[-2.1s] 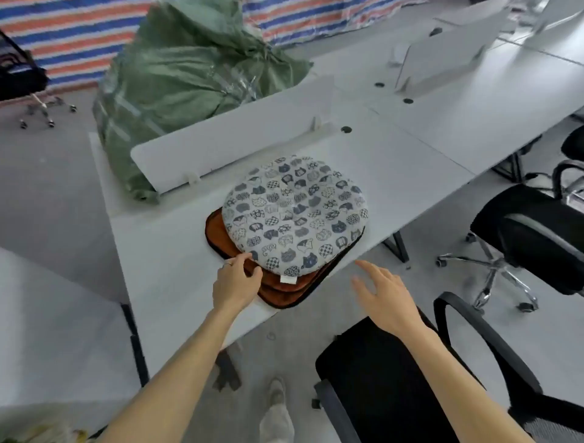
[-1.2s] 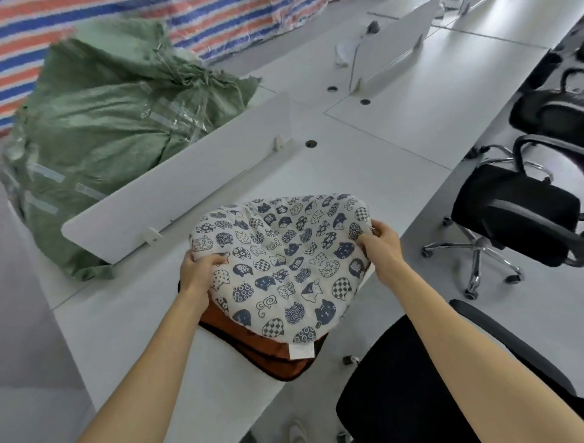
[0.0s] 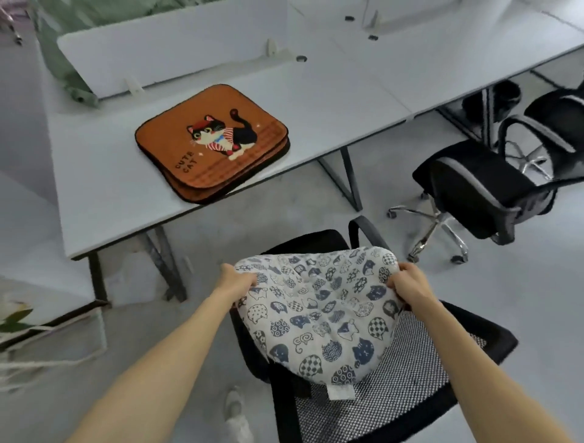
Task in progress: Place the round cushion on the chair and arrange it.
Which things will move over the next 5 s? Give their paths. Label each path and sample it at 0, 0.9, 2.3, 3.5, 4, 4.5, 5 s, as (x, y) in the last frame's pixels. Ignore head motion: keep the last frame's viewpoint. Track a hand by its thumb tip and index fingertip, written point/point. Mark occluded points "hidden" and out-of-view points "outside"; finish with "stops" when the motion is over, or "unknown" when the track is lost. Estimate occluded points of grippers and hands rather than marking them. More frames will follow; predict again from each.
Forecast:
round white cat-print cushion: (319, 309) (314, 286) (310, 287) (311, 286) (311, 286) (312, 286) (310, 290)
left hand: (254, 282)/(231, 269) (267, 310)/(249, 302) (284, 275)/(278, 276) (321, 319)/(301, 296) (330, 343)/(304, 305) (304, 307)/(280, 296) (280, 315)/(265, 327)
right hand: (392, 282)/(388, 269) (362, 294)/(373, 283) (327, 259)/(328, 262) (327, 327)/(316, 298) (336, 337)/(321, 298) (327, 279)/(335, 262) (342, 261)/(351, 248)

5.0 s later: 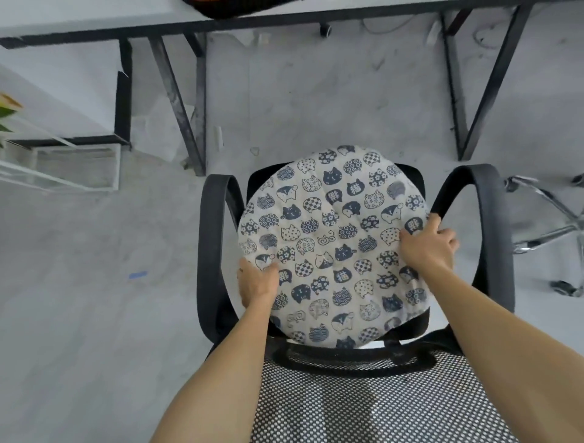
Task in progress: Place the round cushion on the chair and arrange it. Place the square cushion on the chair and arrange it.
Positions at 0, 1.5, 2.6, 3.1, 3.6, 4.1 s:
round white cat-print cushion: (334, 245) (338, 253) (332, 231) stops
left hand: (275, 259)/(251, 261) (267, 243)/(244, 251) (314, 290)/(308, 240) outside unknown
right hand: (405, 231)/(432, 219) (412, 265)/(436, 263) (418, 295)/(425, 271) outside unknown

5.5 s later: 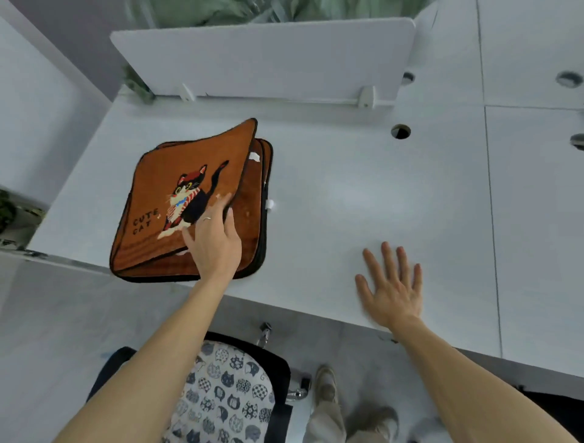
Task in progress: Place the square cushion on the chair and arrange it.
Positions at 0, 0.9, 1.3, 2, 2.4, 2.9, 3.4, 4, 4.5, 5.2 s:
square orange cat cushion: (185, 196) (384, 315) (401, 352) (485, 440) outside hidden hidden outside outside outside
left hand: (226, 211)/(226, 197) (390, 349)/(375, 358) (321, 306)/(306, 287) (428, 337)/(408, 317) outside outside unknown
right hand: (361, 277)/(372, 250) (481, 388)/(467, 355) (507, 435)/(494, 404) outside unknown

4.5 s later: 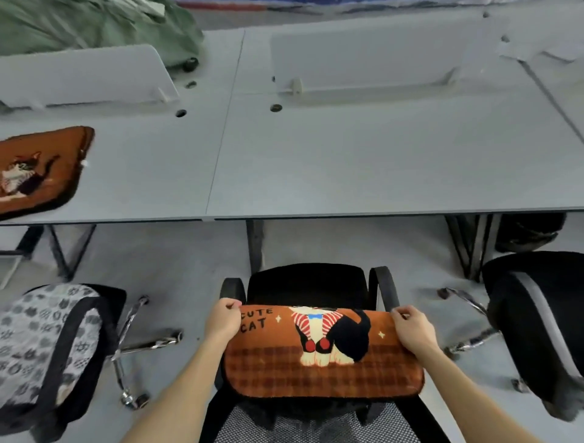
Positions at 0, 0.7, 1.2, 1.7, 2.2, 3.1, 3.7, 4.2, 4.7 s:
square orange cat cushion: (322, 338) (312, 316) (308, 321) stops
left hand: (233, 304)/(241, 304) (259, 331)/(260, 320) (262, 344)/(260, 333) (263, 340)/(262, 330) (286, 325)/(279, 306) (301, 281)/(297, 270) (289, 284)/(279, 268) (301, 341)/(280, 328) (304, 343)/(273, 342)
right hand: (395, 311)/(391, 311) (364, 316)/(362, 306) (360, 332)/(360, 318) (356, 331)/(360, 319) (339, 324)/(351, 305) (318, 280)/(324, 273) (322, 276)/(340, 259) (323, 335)/(352, 335) (319, 341)/(352, 344)

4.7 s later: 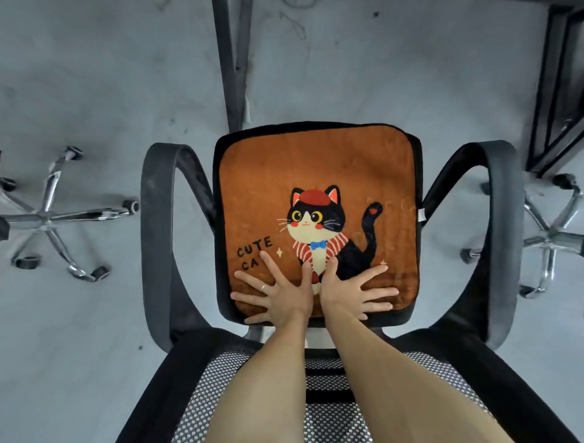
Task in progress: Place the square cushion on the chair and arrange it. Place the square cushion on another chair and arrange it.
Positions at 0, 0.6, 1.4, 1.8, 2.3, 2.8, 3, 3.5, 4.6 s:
square orange cat cushion: (318, 222) (322, 233) (325, 232) (325, 229) (324, 230) (293, 159) stops
left hand: (309, 261)/(260, 254) (262, 261)/(250, 224) (238, 242)/(236, 204) (245, 242)/(235, 206) (261, 239)/(235, 209) (280, 256)/(253, 213) (258, 256)/(252, 226) (264, 375)/(256, 307) unknown
right hand: (332, 257)/(382, 267) (395, 265)/(422, 251) (406, 276)/(418, 269) (409, 270)/(418, 264) (387, 259)/(419, 237) (342, 261)/(374, 223) (363, 266)/(379, 232) (394, 401)/(401, 324) unknown

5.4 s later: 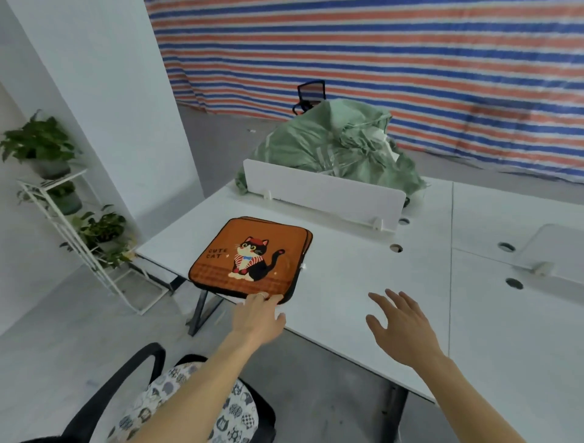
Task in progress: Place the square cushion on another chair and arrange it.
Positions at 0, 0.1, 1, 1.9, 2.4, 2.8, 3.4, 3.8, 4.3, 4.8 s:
square orange cat cushion: (250, 258) (250, 258) (250, 258) (290, 258) (338, 338) (344, 359) (418, 387) outside hidden hidden
left hand: (283, 311)/(280, 292) (285, 316)/(283, 298) (283, 297)/(279, 285) (312, 253)/(314, 251) (358, 336)/(358, 345) (298, 324)/(275, 313) (377, 314)/(373, 322) outside unknown
right hand: (370, 313)/(372, 290) (367, 317)/(369, 297) (347, 322)/(355, 307) (363, 284)/(361, 300) (393, 357)/(394, 349) (402, 379)/(405, 372) outside/(502, 430) unknown

